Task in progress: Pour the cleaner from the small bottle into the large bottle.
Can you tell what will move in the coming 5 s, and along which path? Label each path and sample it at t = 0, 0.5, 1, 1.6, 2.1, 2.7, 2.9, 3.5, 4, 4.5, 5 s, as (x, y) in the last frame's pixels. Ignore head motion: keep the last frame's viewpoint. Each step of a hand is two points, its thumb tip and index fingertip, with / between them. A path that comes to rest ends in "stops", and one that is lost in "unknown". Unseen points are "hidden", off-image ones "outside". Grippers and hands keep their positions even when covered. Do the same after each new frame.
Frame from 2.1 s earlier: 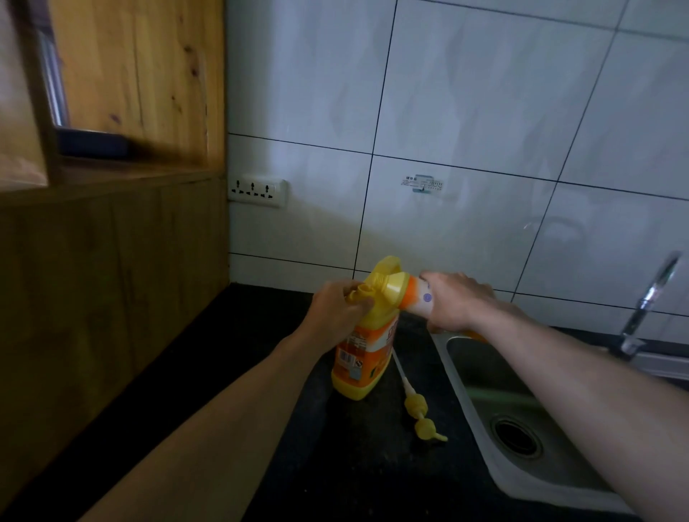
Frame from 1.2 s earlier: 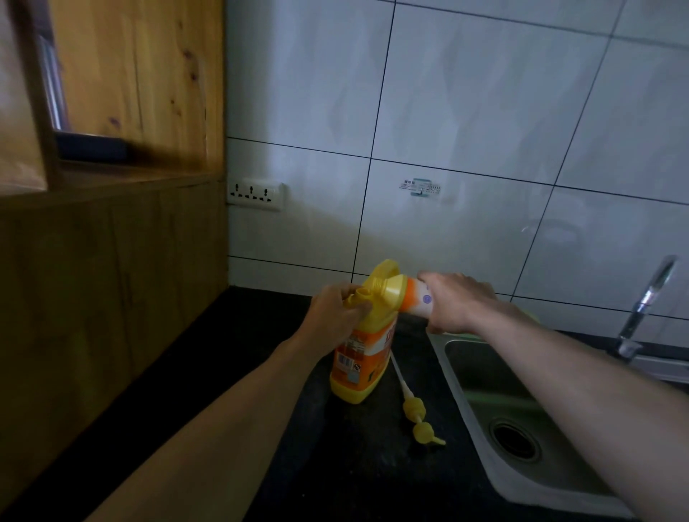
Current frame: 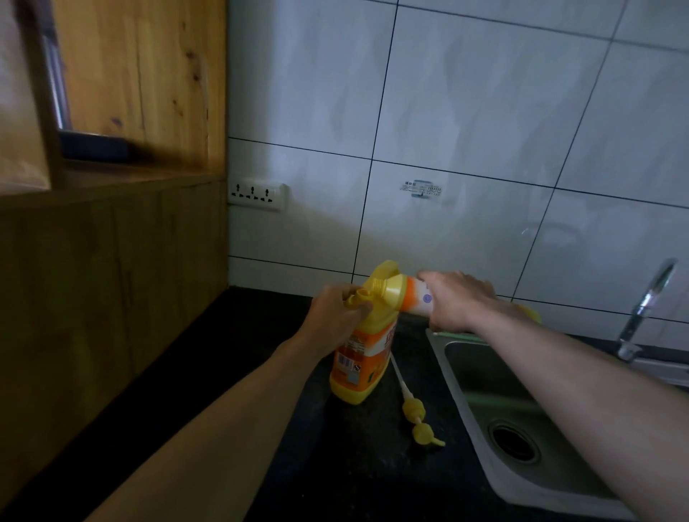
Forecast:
slim orange and yellow cleaner bottle: (452, 302) (452, 303) (453, 303) (449, 308) (446, 316) (442, 327) (441, 333) (438, 337) (444, 340) (445, 347) (443, 324)
left hand: (370, 301)/(367, 288) (370, 301)/(368, 290) (371, 301)/(369, 291) (370, 301)/(368, 290) (370, 301)/(368, 290) (370, 302)/(370, 291) (370, 300)/(368, 290) (370, 300)/(370, 291) (370, 299)/(369, 289) (372, 299)/(372, 292) (382, 271)/(359, 258)
right hand: (428, 320)/(418, 290) (427, 322)/(417, 290) (428, 322)/(418, 291) (425, 329)/(419, 295) (421, 335)/(416, 297) (417, 342)/(412, 302) (414, 347)/(413, 306) (410, 351)/(410, 313) (420, 354)/(418, 314) (420, 358)/(419, 317) (407, 322)/(421, 298)

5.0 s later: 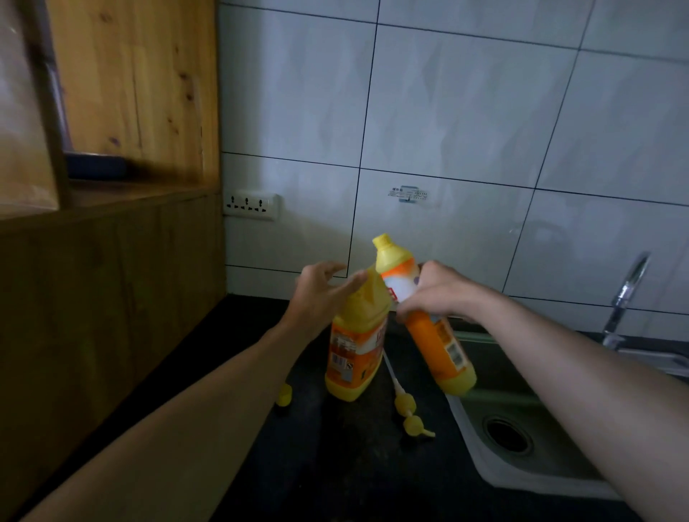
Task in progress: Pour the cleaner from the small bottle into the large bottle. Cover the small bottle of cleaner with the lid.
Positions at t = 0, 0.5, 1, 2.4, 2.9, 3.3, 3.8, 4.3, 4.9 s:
slim orange and yellow cleaner bottle: (426, 321) (366, 308) (319, 317) (273, 327) (279, 331) (278, 336) (279, 344) stops
small yellow bottle cap: (283, 395) (283, 395) (283, 395) hidden (302, 318) (309, 283) (289, 273) (280, 270) (283, 275)
left hand: (367, 273)/(347, 262) (373, 249)/(361, 274) (343, 271)/(330, 280) (295, 289)/(276, 294) (301, 294)/(276, 295) (302, 298)/(282, 304) (302, 307)/(281, 307) (301, 308)/(283, 304) (302, 308)/(285, 302)
right hand: (392, 320)/(406, 297) (333, 297)/(341, 286) (300, 314)/(305, 295) (283, 393)/(292, 377) (299, 326)/(301, 329) (309, 290)/(311, 273) (295, 267)/(285, 254) (279, 270)/(270, 260) (278, 247)/(285, 265)

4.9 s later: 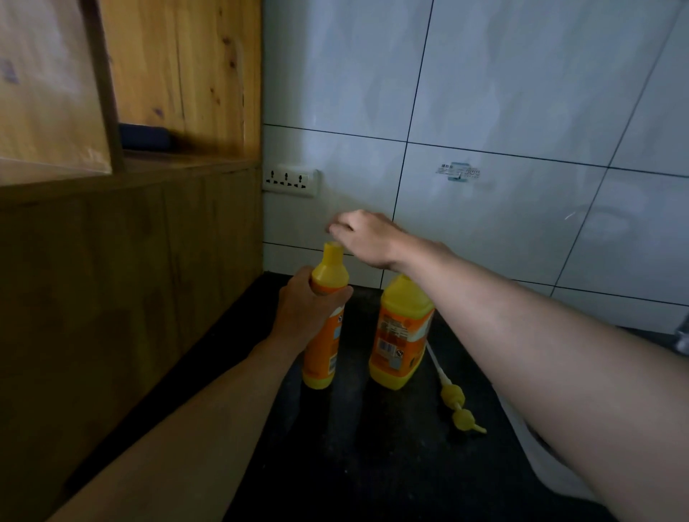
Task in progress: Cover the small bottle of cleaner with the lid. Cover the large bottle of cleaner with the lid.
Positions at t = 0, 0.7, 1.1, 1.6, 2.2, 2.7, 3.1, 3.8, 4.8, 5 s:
yellow pump lid with white tube: (451, 392) (451, 392) (451, 392) (451, 392) (451, 392) (451, 392) (451, 392) (463, 397) (512, 283) (522, 241)
left hand: (349, 288)/(331, 281) (351, 292)/(335, 281) (352, 295)/(338, 279) (359, 297)/(343, 283) (352, 290)/(327, 282) (415, 258)/(388, 227) (429, 303)/(389, 258) (430, 308)/(396, 282) (440, 307)/(397, 285) (432, 306)/(396, 282)
right hand: (328, 221)/(333, 241) (319, 254)/(346, 253) (318, 253)/(339, 251) (343, 244)/(342, 248) (339, 219)/(359, 239) (418, 229)/(432, 231) (443, 301)/(443, 296) (441, 379)/(440, 360) (474, 268)/(489, 264) (475, 235)/(498, 232)

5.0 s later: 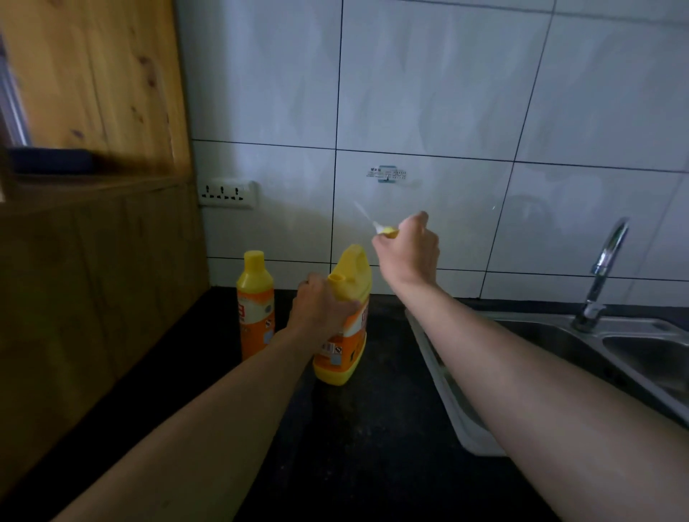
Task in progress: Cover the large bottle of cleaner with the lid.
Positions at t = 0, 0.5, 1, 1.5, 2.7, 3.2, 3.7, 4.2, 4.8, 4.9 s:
yellow pump lid with white tube: (390, 234) (386, 178) (392, 161) (389, 140) (335, 262) (334, 272) stops
left hand: (358, 301)/(325, 281) (357, 307)/(331, 291) (357, 305)/(333, 290) (354, 303)/(337, 295) (354, 302)/(328, 297) (353, 302)/(328, 296) (352, 304)/(330, 295) (354, 304)/(331, 283) (354, 306)/(331, 292) (354, 304)/(330, 289)
right hand: (383, 231)/(403, 227) (383, 174)/(392, 169) (387, 145)/(411, 125) (385, 113)/(417, 89) (327, 257)/(339, 229) (329, 271)/(322, 249) (327, 279)/(321, 256) (316, 277)/(334, 265) (323, 281)/(323, 251) (322, 275)/(328, 254)

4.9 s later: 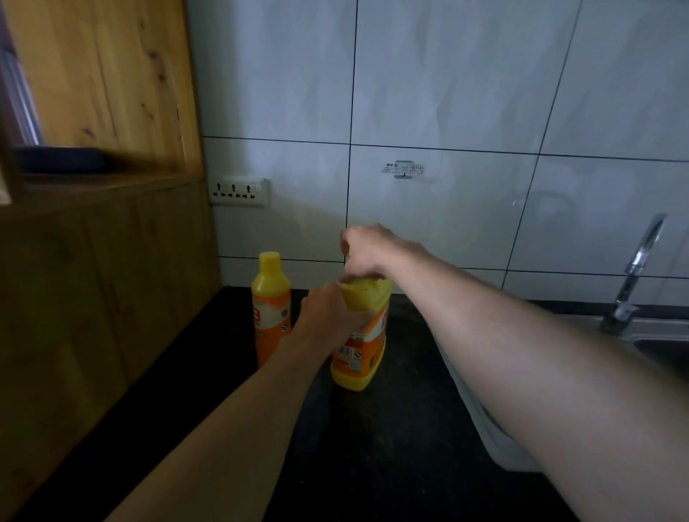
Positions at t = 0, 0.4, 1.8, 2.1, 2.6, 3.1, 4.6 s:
left hand: (375, 308)/(348, 291) (373, 310)/(350, 301) (377, 308)/(347, 297) (371, 305)/(352, 295) (384, 318)/(346, 284) (368, 309)/(347, 302) (381, 315)/(334, 291)
right hand: (340, 278)/(346, 255) (357, 282)/(334, 254) (347, 284)/(341, 257) (347, 270)/(352, 261) (351, 275)/(350, 257) (349, 267)/(352, 259) (328, 274)/(358, 267)

